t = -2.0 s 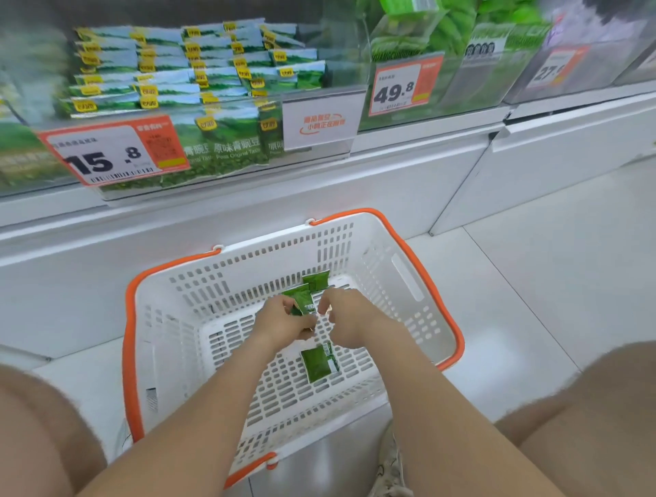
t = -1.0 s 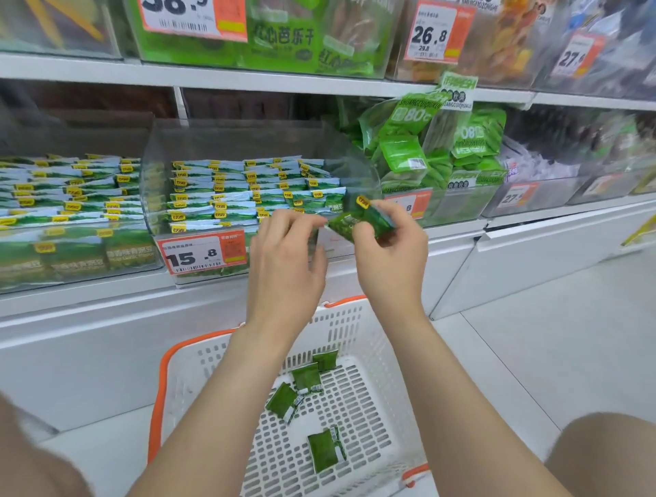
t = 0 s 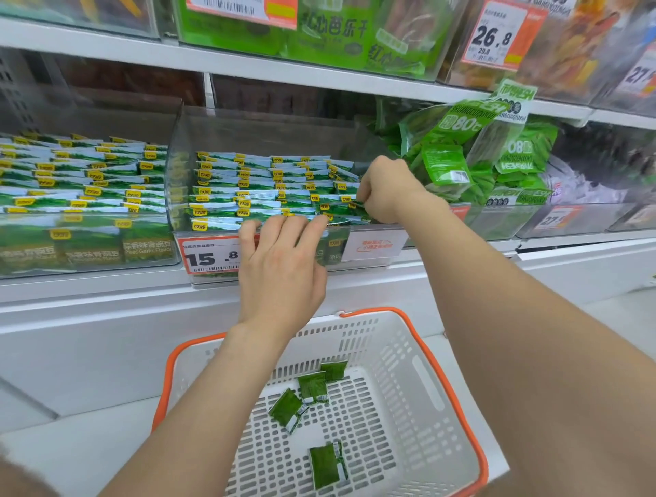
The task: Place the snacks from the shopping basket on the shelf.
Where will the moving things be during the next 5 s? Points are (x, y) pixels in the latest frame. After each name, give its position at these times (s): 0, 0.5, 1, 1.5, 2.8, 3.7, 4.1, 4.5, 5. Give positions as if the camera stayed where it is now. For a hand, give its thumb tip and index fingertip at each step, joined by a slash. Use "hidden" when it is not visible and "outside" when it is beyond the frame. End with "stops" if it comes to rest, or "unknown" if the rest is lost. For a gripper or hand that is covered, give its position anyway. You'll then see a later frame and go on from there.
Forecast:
small green pea snack packet: (328, 465) (328, 465) (328, 465) (327, 484) (407, 237) (365, 199) (361, 200) (361, 209) (360, 216)
left hand: (307, 261)/(317, 222) (314, 354)/(329, 336) (282, 443)/(284, 454) (277, 440)/(283, 449) (298, 258)/(314, 238) (301, 262)/(319, 225) stops
right hand: (374, 199)/(365, 192) (364, 326)/(350, 332) (343, 471)/(328, 467) (333, 468)/(320, 478) (407, 234)/(412, 231) (383, 179)/(365, 164) (377, 172)/(359, 156) (380, 192)/(363, 185) (378, 208)/(362, 205)

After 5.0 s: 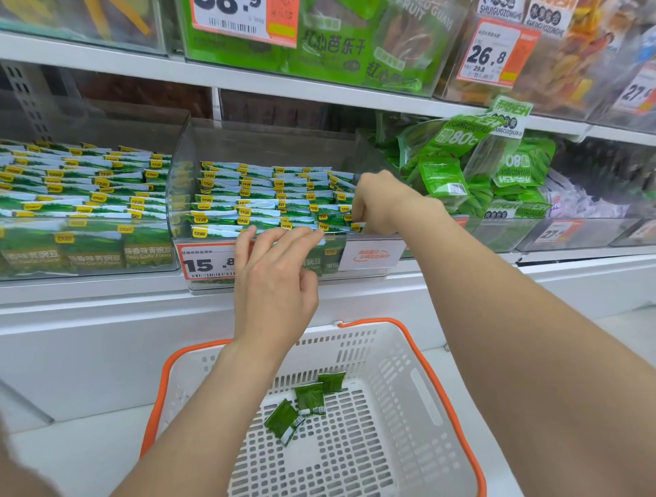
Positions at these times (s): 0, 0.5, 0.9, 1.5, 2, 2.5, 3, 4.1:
small green pea snack packet: (284, 421) (284, 421) (284, 421) (292, 405) (339, 337) (408, 196) (374, 217) (373, 228)
left hand: (298, 270)/(318, 235) (300, 336)/(311, 329) (270, 439)/(293, 426) (282, 417)/(289, 413) (333, 341)/(336, 329) (321, 213)/(345, 211) (339, 236)/(336, 235) (353, 252)/(354, 256)
right hand: (376, 218)/(360, 215) (354, 307)/(342, 312) (355, 429)/(349, 434) (349, 412)/(340, 418) (346, 352)/(335, 346) (405, 198)/(410, 195) (393, 216)/(370, 200) (395, 242)/(390, 235)

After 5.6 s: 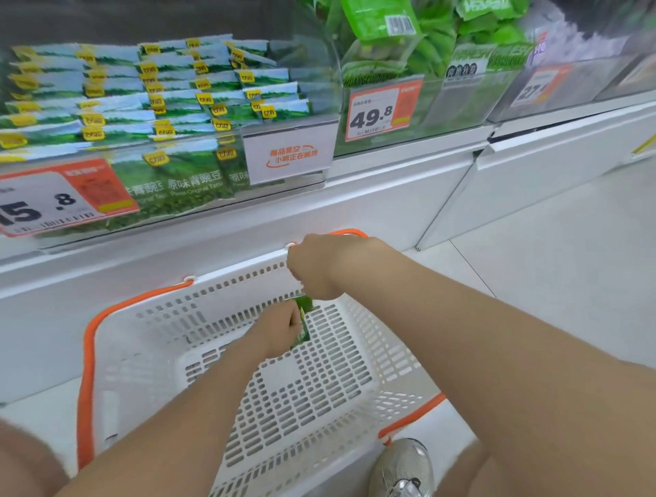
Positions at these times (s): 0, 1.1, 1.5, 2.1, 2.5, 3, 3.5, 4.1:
small green pea snack packet: (301, 328) (300, 29) (299, 81) (276, 108) (285, 114) stops
left hand: (292, 324)/(291, 326) (234, 106)/(239, 140) (265, 154)/(238, 159) (249, 155)/(237, 158) (258, 123)/(258, 90) (281, 272)/(278, 286) (295, 317)/(305, 313) (288, 328)/(293, 332)
right hand: (315, 271)/(316, 278) (318, 18)/outside (317, 67)/(305, 40) (311, 125)/(289, 119) (315, 105)/(295, 92) (348, 267)/(354, 274) (340, 279)/(329, 273) (339, 263)/(335, 260)

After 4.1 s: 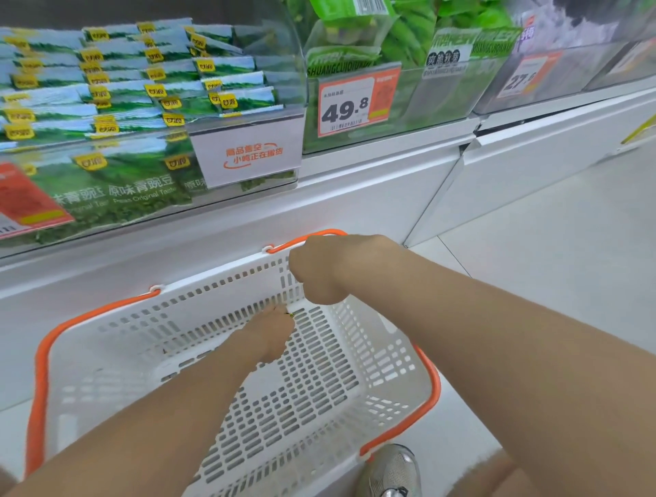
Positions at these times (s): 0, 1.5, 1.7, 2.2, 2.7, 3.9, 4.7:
small green pea snack packet: (288, 315) (262, 68) (210, 35) (197, 108) (177, 128) (152, 141) (182, 120)
left hand: (269, 335)/(274, 339) (123, 54)/(154, 67) (177, 146)/(156, 133) (163, 148)/(151, 117) (143, 112)/(156, 131) (134, 141)/(125, 117) (162, 165)/(143, 145)
right hand: (315, 270)/(308, 268) (250, 47)/(240, 20) (196, 24)/outside (207, 81)/(193, 81) (209, 95)/(170, 121) (176, 134)/(162, 129) (204, 91)/(190, 121)

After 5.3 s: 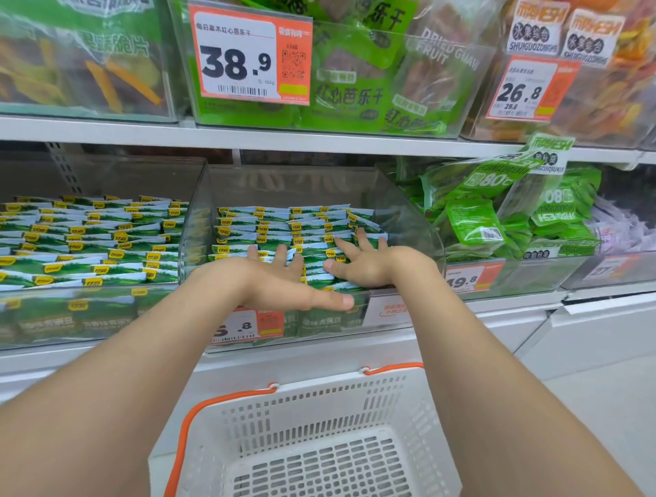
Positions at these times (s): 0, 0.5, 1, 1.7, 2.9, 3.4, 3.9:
left hand: (350, 302)/(305, 264) (314, 249)/(285, 224) (298, 261)/(276, 235) (302, 318)/(279, 295) (271, 283)/(272, 283) (83, 268)/(99, 238) (53, 266)/(110, 264)
right hand: (323, 263)/(336, 238) (335, 236)/(348, 214) (301, 264)/(322, 234) (311, 270)/(319, 275) (306, 289)/(305, 275) (101, 256)/(90, 242) (120, 273)/(150, 243)

